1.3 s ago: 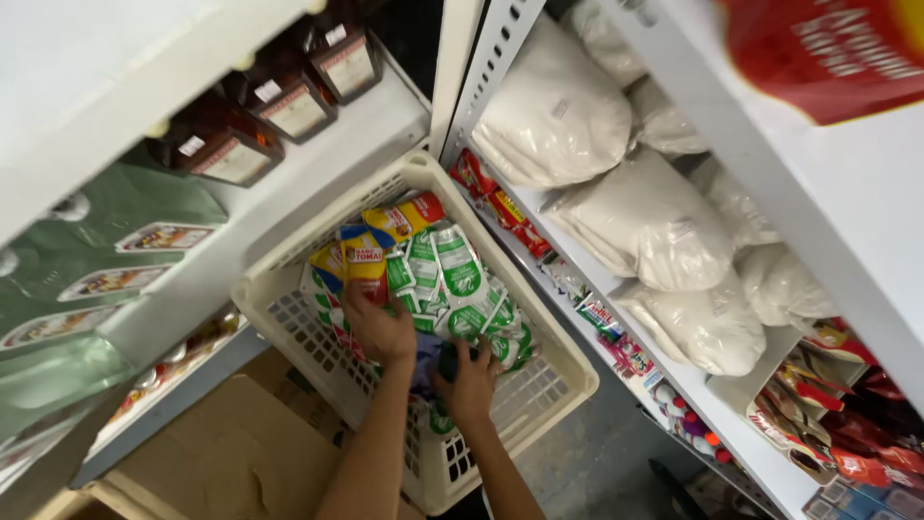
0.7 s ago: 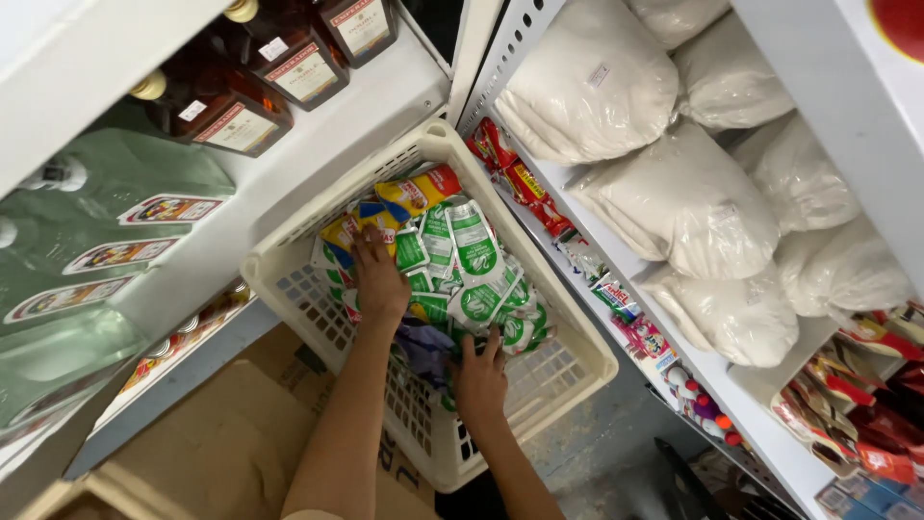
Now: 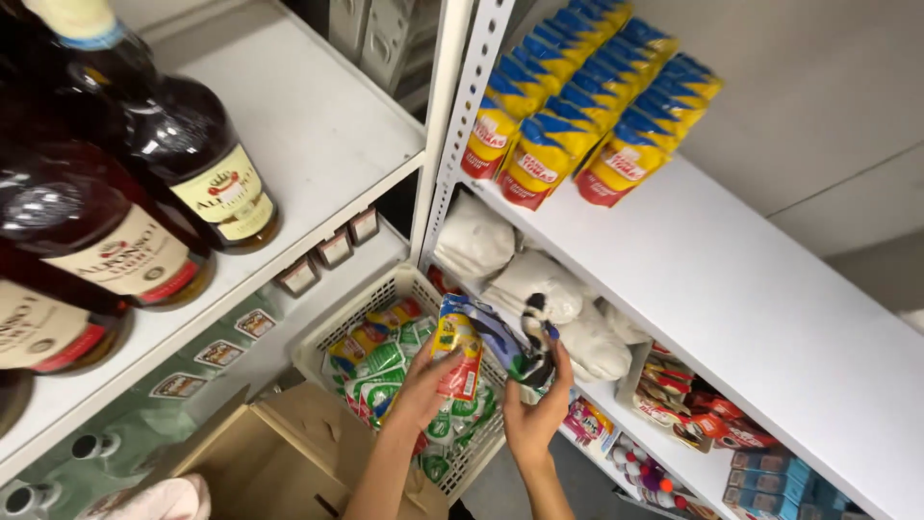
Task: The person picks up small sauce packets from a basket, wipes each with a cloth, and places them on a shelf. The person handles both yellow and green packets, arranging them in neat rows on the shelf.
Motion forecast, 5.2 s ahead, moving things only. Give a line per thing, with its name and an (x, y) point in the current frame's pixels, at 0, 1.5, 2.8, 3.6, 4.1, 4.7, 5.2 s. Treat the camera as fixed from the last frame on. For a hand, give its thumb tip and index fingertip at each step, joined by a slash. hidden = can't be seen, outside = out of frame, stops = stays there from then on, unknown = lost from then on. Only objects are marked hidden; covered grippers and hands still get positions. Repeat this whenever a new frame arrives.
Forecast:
purple patterned cloth: (508, 341) outside outside outside (498, 510) hidden hidden
yellow Mang Tomas sauce packet: (458, 351) (470, 468) (459, 477) (450, 417) (440, 407) (464, 437) (502, 446)
left hand: (458, 354)/(454, 329) (394, 502)/(455, 441) (422, 443)/(467, 421) (408, 417)/(451, 404) (412, 377)/(447, 348) (438, 408)/(474, 374) (469, 424)/(474, 415)
right hand: (517, 382)/(561, 347) outside outside outside outside/(492, 487) (500, 415)/(488, 419) (545, 438)/(533, 444)

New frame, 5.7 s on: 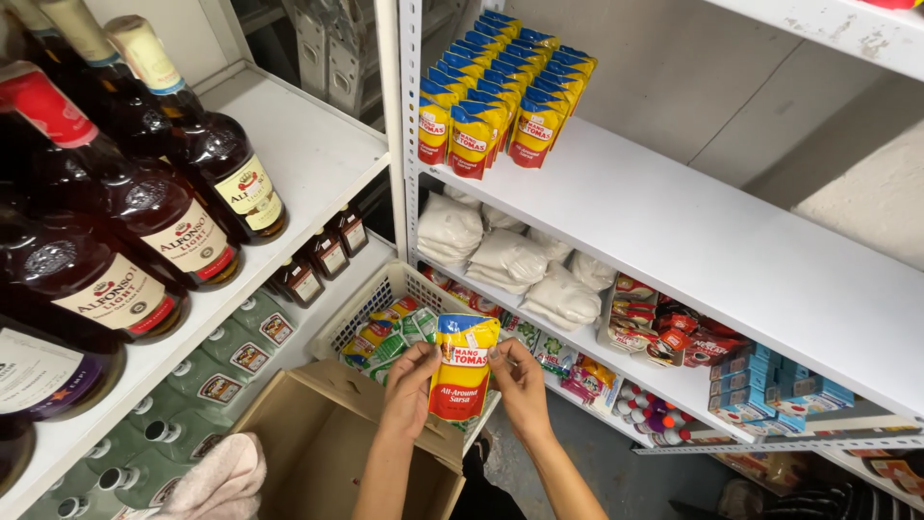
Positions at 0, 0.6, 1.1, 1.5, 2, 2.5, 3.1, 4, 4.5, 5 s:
yellow Mang Tomas sauce packet: (463, 368) (471, 321) (534, 169) (528, 159) (530, 156) (533, 151) (533, 152) (544, 163) stops
left hand: (435, 354)/(436, 356) (440, 314)/(445, 307) (521, 245)/(518, 220) (515, 218)/(515, 191) (520, 206)/(509, 173) (517, 209)/(519, 181) (517, 211)/(518, 183) (441, 384)/(428, 355) (422, 385)/(401, 367) (425, 370)/(412, 364)
right hand: (491, 352)/(490, 363) (498, 324)/(498, 325) (557, 181)/(551, 182) (549, 170)/(545, 168) (536, 182)/(540, 177) (539, 178)/(542, 174) (541, 177)/(543, 171) (478, 312)/(483, 311) (430, 380)/(451, 351) (429, 392)/(451, 355)

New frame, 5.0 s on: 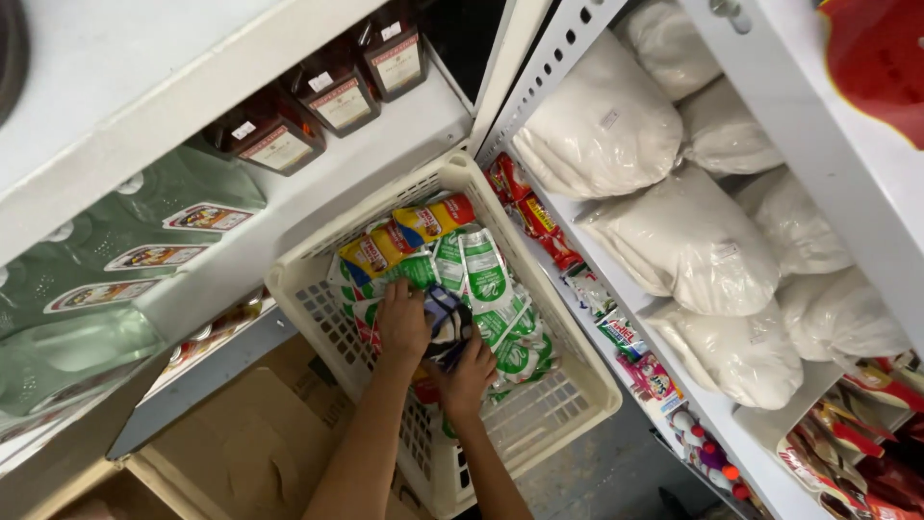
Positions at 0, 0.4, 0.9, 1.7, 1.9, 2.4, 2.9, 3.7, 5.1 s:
purple patterned cloth: (446, 326) (453, 332) (460, 334) (512, 378) (540, 407) outside outside hidden outside
yellow Mang Tomas sauce packet: (424, 386) (424, 386) (424, 386) (450, 378) (478, 394) hidden hidden hidden hidden
left hand: (429, 319)/(413, 301) (442, 313)/(437, 300) (436, 303)/(433, 308) (429, 362)/(426, 343) (461, 375)/(472, 348) outside/(594, 518) outside outside unknown
right hand: (422, 361)/(476, 321) (476, 335)/(476, 327) (435, 369)/(458, 318) (515, 385)/(549, 357) (547, 416)/(559, 397) outside outside unknown

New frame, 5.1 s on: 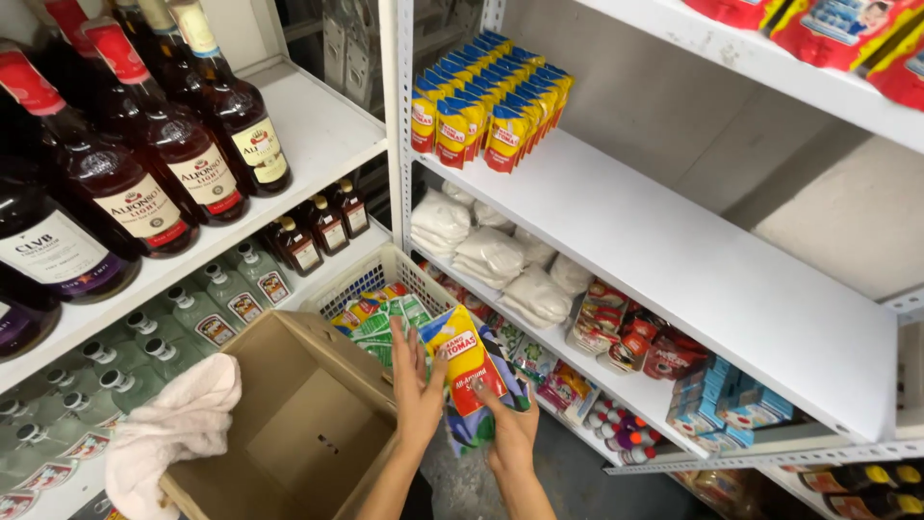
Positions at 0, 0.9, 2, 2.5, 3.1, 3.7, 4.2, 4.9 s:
purple patterned cloth: (488, 397) (398, 283) (413, 330) hidden hidden hidden hidden hidden
yellow Mang Tomas sauce packet: (463, 361) (391, 340) (351, 298) (421, 320) (428, 318) (480, 250) (502, 167) (499, 157)
left hand: (442, 351)/(400, 314) (385, 308)/(403, 299) (327, 283)/(352, 259) (406, 316)/(430, 312) (413, 305)/(442, 289) (449, 244)/(440, 211) (501, 222)/(483, 182) (503, 217)/(484, 175)
right hand: (478, 385)/(496, 364) (396, 308)/(397, 272) (425, 317)/(448, 292) (446, 298)/(441, 300) (450, 310)/(465, 289) (488, 250)/(486, 244) (507, 170)/(509, 165) (496, 179)/(504, 172)

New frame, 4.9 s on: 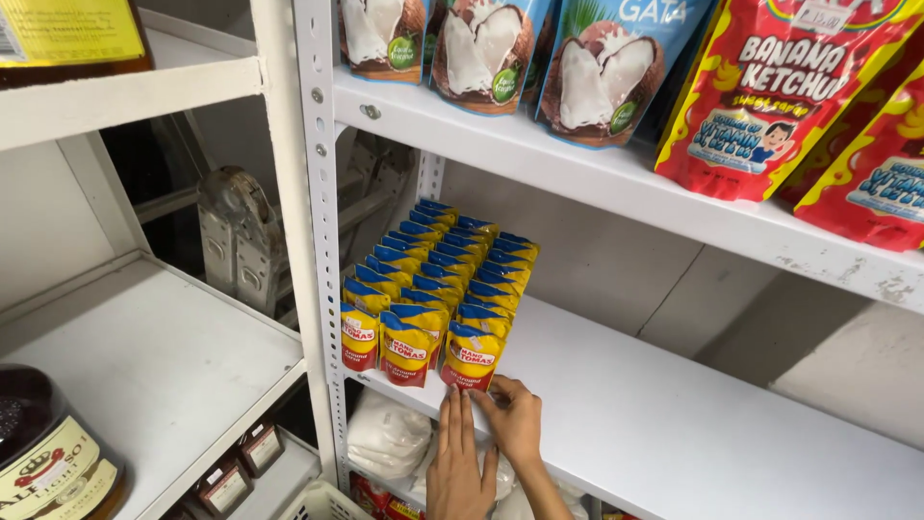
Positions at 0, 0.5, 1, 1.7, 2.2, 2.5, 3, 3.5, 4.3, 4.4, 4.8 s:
left hand: (495, 454)/(459, 393) (491, 445)/(463, 397) (492, 447)/(470, 400) (476, 504)/(460, 459) outside outside outside outside outside outside outside
right hand: (475, 392)/(483, 380) (479, 389)/(487, 376) (480, 388)/(489, 380) (506, 436)/(513, 426) outside outside outside outside outside outside outside

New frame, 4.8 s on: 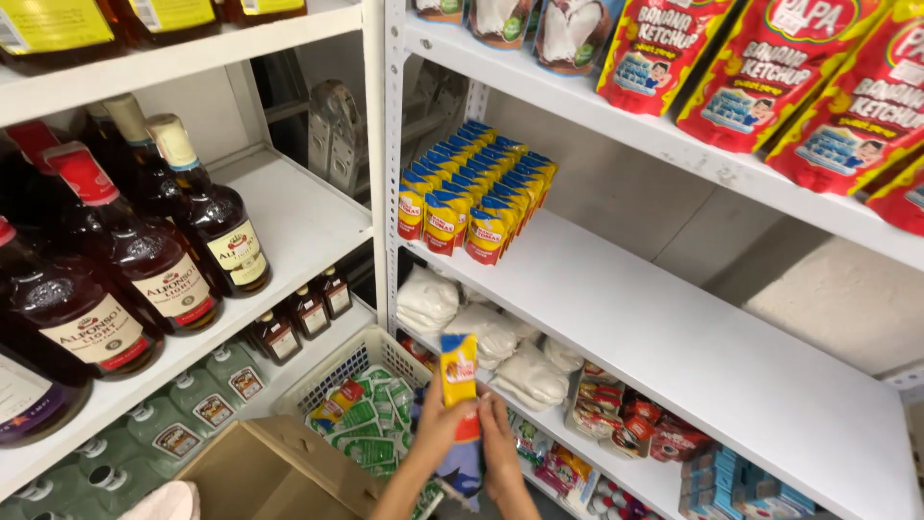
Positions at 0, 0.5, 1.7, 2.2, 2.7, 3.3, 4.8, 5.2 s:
purple patterned cloth: (456, 459) (528, 372) (430, 456) (448, 483) (470, 484) (448, 453) (424, 464) (420, 441)
yellow Mang Tomas sauce packet: (461, 384) (470, 407) (443, 400) (429, 397) (456, 426) (421, 433) (388, 393) (356, 401)
left hand: (479, 402)/(465, 361) (470, 434)/(469, 365) (413, 402)/(436, 371) (411, 388)/(440, 366) (452, 424)/(436, 385) (423, 420)/(428, 390) (360, 383)/(401, 370) (340, 392)/(339, 384)
right hand: (488, 403)/(488, 390) (522, 397)/(545, 361) (427, 491)/(419, 446) (447, 513)/(440, 479) (463, 459)/(454, 447) (417, 480)/(438, 453) (423, 484)/(422, 456) (422, 455)/(429, 423)

